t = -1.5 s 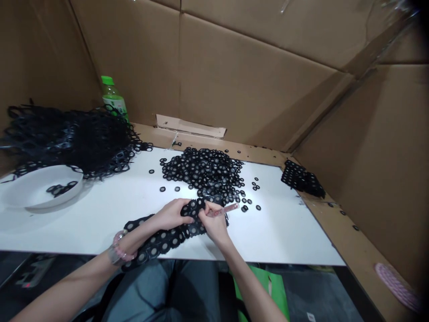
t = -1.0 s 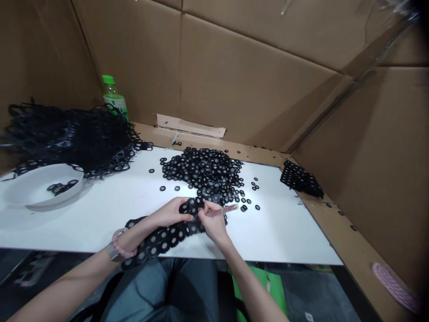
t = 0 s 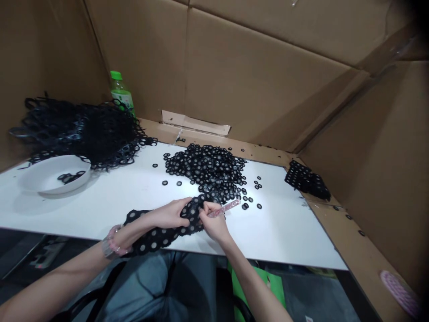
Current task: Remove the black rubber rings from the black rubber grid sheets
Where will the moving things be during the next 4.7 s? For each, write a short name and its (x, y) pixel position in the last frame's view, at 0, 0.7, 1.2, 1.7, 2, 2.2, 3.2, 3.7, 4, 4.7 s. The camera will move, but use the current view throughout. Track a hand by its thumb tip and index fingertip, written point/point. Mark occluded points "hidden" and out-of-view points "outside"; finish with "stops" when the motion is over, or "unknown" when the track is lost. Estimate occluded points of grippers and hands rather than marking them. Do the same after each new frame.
pink patterned hand tool: (225, 208) (223, 211) (227, 210) (228, 193) (223, 195) (223, 195) (228, 198) (222, 199) (216, 202) (226, 207)
left hand: (189, 222)/(198, 206) (190, 226)/(194, 205) (192, 218)/(193, 203) (193, 199)/(191, 203) (194, 198)/(190, 203) (194, 197)/(190, 202) (199, 206)/(186, 208) (197, 207)/(191, 209) (196, 206)/(191, 208) (196, 222)/(196, 211)
right hand: (200, 211)/(209, 219) (201, 214)/(209, 221) (202, 211)/(211, 219) (203, 189)/(211, 198) (202, 194)/(208, 199) (201, 194)/(207, 199) (207, 193)/(214, 203) (204, 199)/(210, 206) (201, 198)/(208, 206) (205, 206)/(212, 214)

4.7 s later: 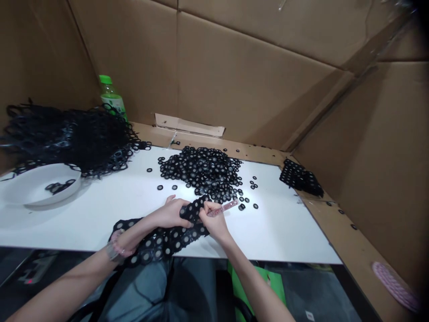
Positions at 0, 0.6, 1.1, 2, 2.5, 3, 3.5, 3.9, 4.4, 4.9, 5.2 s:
black rubber grid sheet: (165, 235) (165, 235) (164, 236) (158, 227) (157, 225) (157, 225) (165, 230) (167, 233) stops
pink patterned hand tool: (222, 208) (215, 212) (229, 213) (223, 205) (223, 205) (216, 214) (227, 207) (241, 207) (233, 203) (225, 200) (225, 200)
left hand: (193, 226)/(193, 214) (190, 223)/(192, 209) (191, 216)/(188, 199) (186, 226)/(189, 230) (190, 226)/(188, 230) (191, 227)/(190, 231) (185, 197)/(184, 196) (188, 205)/(189, 204) (200, 211)/(199, 206) (196, 208)/(196, 201) (196, 207)/(195, 200)
right hand: (201, 209)/(209, 217) (198, 212)/(205, 220) (204, 208)/(212, 218) (202, 211)/(209, 216) (201, 212)/(209, 217) (198, 216)/(206, 222) (203, 207)/(211, 215) (213, 200)/(223, 213) (213, 191)/(219, 204) (207, 199)/(213, 205) (206, 200)/(212, 206)

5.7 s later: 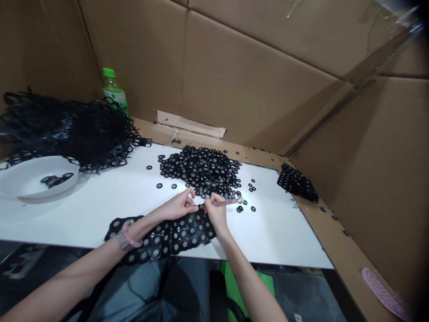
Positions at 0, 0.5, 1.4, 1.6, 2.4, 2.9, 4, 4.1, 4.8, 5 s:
pink patterned hand tool: (225, 202) (228, 207) (237, 214) (233, 218) (228, 220) (239, 221) (233, 218) (233, 218) (237, 219) (239, 222)
left hand: (199, 209)/(196, 200) (197, 217)/(200, 202) (200, 218)/(200, 206) (201, 225)/(203, 205) (199, 226)/(203, 207) (200, 219)/(200, 202) (201, 228)/(195, 235) (201, 227)/(195, 235) (200, 207)/(196, 205) (199, 207)/(195, 203)
right hand: (206, 199)/(212, 206) (208, 207)/(214, 213) (214, 204)/(221, 215) (211, 212)/(218, 222) (208, 217)/(215, 225) (215, 213)/(222, 223) (212, 219)/(219, 224) (212, 219)/(218, 224) (213, 217)/(221, 224) (215, 216)/(223, 225)

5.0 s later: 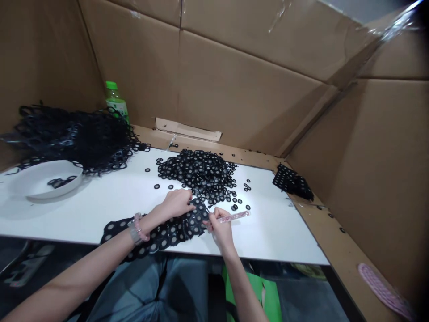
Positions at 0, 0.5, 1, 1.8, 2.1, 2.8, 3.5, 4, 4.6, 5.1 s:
black rubber grid sheet: (162, 231) (213, 251) (206, 233) (200, 235) stops
pink patterned hand tool: (232, 217) (305, 265) (228, 197) (206, 205) (223, 199) (220, 200) (213, 204) (226, 204) (215, 202) (230, 204)
left hand: (194, 205)/(191, 201) (225, 218)/(213, 223) (189, 213)/(181, 217) (185, 211)/(175, 216) (184, 213)/(179, 218) (191, 211)/(187, 209) (193, 211)/(189, 201) (195, 211)/(195, 201) (192, 210)/(190, 199) (199, 204)/(197, 205)
right hand: (209, 213)/(216, 221) (272, 232)/(281, 257) (208, 188)/(214, 200) (191, 205)/(197, 211) (202, 194)/(209, 202) (200, 200)/(207, 207) (198, 203)/(204, 209) (208, 196)/(213, 205) (201, 203)/(205, 209) (211, 196)/(216, 205)

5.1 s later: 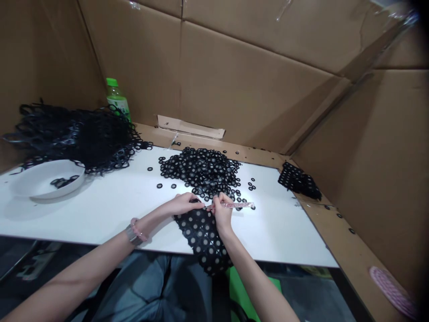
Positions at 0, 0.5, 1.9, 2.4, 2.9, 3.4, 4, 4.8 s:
pink patterned hand tool: (234, 205) (230, 205) (225, 204) (234, 205) (225, 205) (230, 206) (223, 202) (225, 205)
left hand: (203, 205)/(201, 205) (203, 208)/(196, 210) (202, 208)/(194, 211) (200, 201)/(195, 206) (198, 200)/(196, 204) (196, 202)/(195, 206) (196, 203)/(188, 209) (190, 210)/(175, 212)
right hand: (214, 196)/(219, 206) (213, 200)/(219, 207) (210, 201)/(215, 209) (219, 189)/(219, 200) (207, 197)/(212, 204) (210, 197)/(216, 203) (202, 199)/(208, 205) (204, 198)/(210, 206)

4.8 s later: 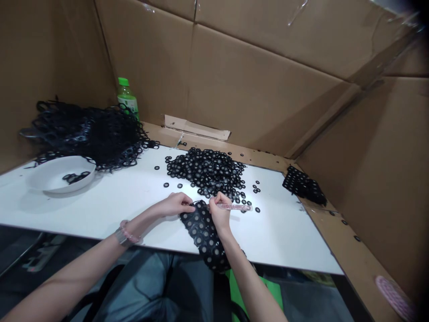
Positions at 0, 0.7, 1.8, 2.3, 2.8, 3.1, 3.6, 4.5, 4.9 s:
black rubber grid sheet: (208, 236) (208, 238) (210, 240) (210, 240) (212, 238) (218, 237) (206, 248) (222, 255) (237, 234)
pink patterned hand tool: (232, 207) (222, 206) (219, 210) (213, 210) (264, 227) (252, 230) (256, 235) (256, 235) hidden
left hand: (197, 210)/(182, 211) (196, 208)/(185, 213) (188, 213)/(179, 220) (190, 212)/(180, 220) (193, 210)/(184, 220) (201, 212)/(202, 220) (204, 225)/(207, 227) (206, 160)/(204, 165) (239, 164)/(236, 161)
right hand: (211, 199)/(217, 207) (201, 204)/(208, 211) (197, 209)/(204, 214) (195, 210)/(201, 216) (241, 201)/(241, 208) (256, 214)/(249, 211) (206, 254)/(206, 226) (222, 241)/(225, 237) (244, 175)/(242, 183)

